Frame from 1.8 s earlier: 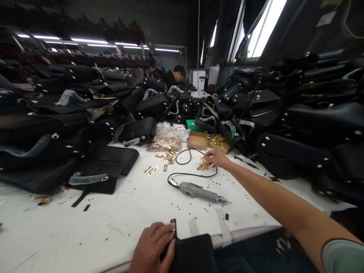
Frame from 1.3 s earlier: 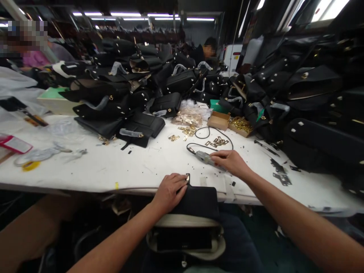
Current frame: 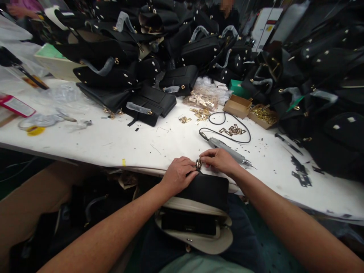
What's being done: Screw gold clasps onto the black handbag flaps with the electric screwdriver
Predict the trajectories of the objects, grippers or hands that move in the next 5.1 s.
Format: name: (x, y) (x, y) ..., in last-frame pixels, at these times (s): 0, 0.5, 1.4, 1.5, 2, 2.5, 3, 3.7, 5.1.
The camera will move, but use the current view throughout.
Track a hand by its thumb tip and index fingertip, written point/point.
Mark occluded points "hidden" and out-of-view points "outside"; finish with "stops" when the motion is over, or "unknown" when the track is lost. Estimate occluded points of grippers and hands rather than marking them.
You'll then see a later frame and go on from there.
grey electric screwdriver: (227, 150) (227, 150) (227, 150) (227, 150) (227, 150) (227, 150) (227, 150) (227, 150) (230, 143)
black handbag with beige lining: (194, 212) (195, 211) (193, 203) (193, 203) (193, 200) (194, 199) (194, 198) (197, 192) (206, 189)
left hand: (197, 173)/(199, 172) (198, 172)/(200, 169) (196, 172)/(201, 168) (196, 172)/(201, 168) (197, 171)/(201, 169) (196, 170)/(201, 164) (196, 170)/(202, 166) stops
right hand: (201, 160)/(199, 160) (200, 161)/(198, 163) (202, 160)/(201, 163) (201, 160)/(201, 162) (201, 160)/(200, 162) (201, 160)/(200, 162) (202, 160)/(201, 162) (203, 160)/(202, 162) (231, 150)/(229, 143)

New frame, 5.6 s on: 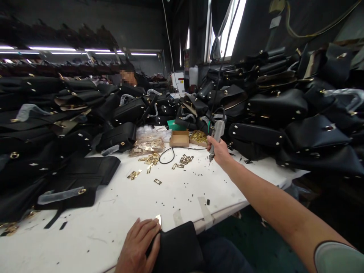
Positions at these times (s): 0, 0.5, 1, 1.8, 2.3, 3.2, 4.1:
grey electric screwdriver: (217, 136) (207, 139) (204, 136) (169, 179) (158, 190) (159, 190) (161, 190)
black handbag with beige lining: (177, 250) (176, 244) (174, 243) outside stops
gold clasp plate: (159, 221) (158, 220) (157, 220) (157, 226) (157, 228) stops
right hand: (208, 136)/(211, 139) (198, 138)/(202, 140) (196, 137)/(200, 140) (158, 180)/(164, 182) (144, 197)/(152, 198) (144, 197)/(151, 199) (147, 197)/(154, 198)

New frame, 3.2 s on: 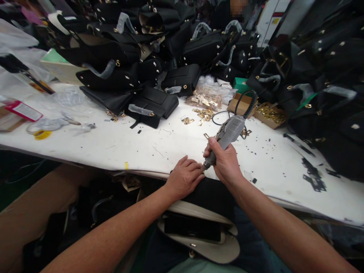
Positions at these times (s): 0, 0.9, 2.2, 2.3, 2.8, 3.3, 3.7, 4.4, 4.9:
grey electric screwdriver: (225, 140) (229, 141) (221, 135) (220, 135) (208, 136) (206, 135) (293, 120) (313, 123) (307, 123)
black handbag with beige lining: (197, 217) (198, 217) (197, 216) (197, 216) (197, 214) (199, 216) (197, 216) (207, 192) (209, 192)
right hand: (211, 139)/(211, 145) (215, 140)/(215, 145) (205, 137)/(207, 143) (203, 138)/(205, 145) (195, 145)/(201, 152) (192, 142)/(198, 148) (271, 120)/(266, 131) (297, 117)/(292, 127) (292, 118)/(289, 127)

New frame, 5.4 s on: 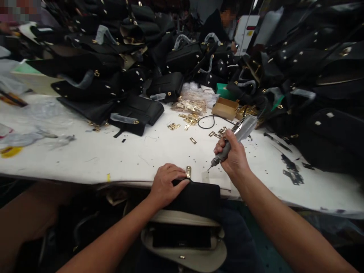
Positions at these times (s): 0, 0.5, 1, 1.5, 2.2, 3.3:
grey electric screwdriver: (234, 139) (209, 143) (208, 143) (208, 143) (210, 142) (193, 148)
right hand: (229, 130)/(227, 138) (197, 137)/(199, 145) (195, 138)/(197, 145) (194, 140)/(197, 148) (194, 140)/(197, 148) (174, 157)/(183, 166)

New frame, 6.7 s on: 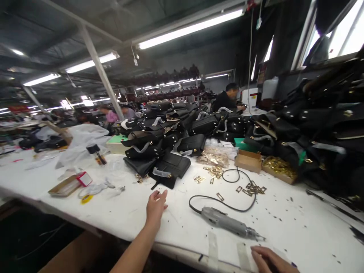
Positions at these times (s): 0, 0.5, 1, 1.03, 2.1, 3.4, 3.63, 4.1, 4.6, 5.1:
black flap handbag: (170, 169) (173, 165) (163, 188) (162, 192) outside outside outside outside outside outside
left hand: (167, 191)/(161, 191) (170, 171)/(170, 179) unknown

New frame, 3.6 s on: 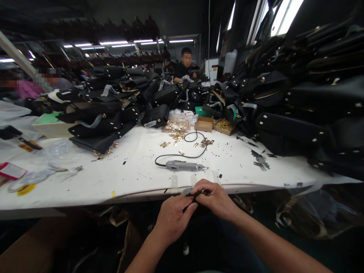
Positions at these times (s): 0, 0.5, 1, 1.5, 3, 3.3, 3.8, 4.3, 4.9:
black flap handbag: (189, 234) (187, 229) (183, 207) (187, 199) (186, 225) (187, 226) (184, 226) stops
left hand: (194, 205)/(197, 206) (187, 198)/(186, 208) (182, 184)/(181, 190) (187, 200)/(182, 206) (185, 192)/(184, 183) (186, 193)/(184, 183) (186, 194)/(185, 184) (185, 191)/(186, 186) (183, 187)/(186, 187)
right hand: (198, 197)/(192, 196) (226, 190)/(224, 190) (188, 154)/(187, 153) (179, 141)/(176, 138) (187, 179)/(187, 177) (187, 179)/(186, 180) (185, 182)/(182, 183) (185, 185)/(183, 184) (185, 184)/(183, 186)

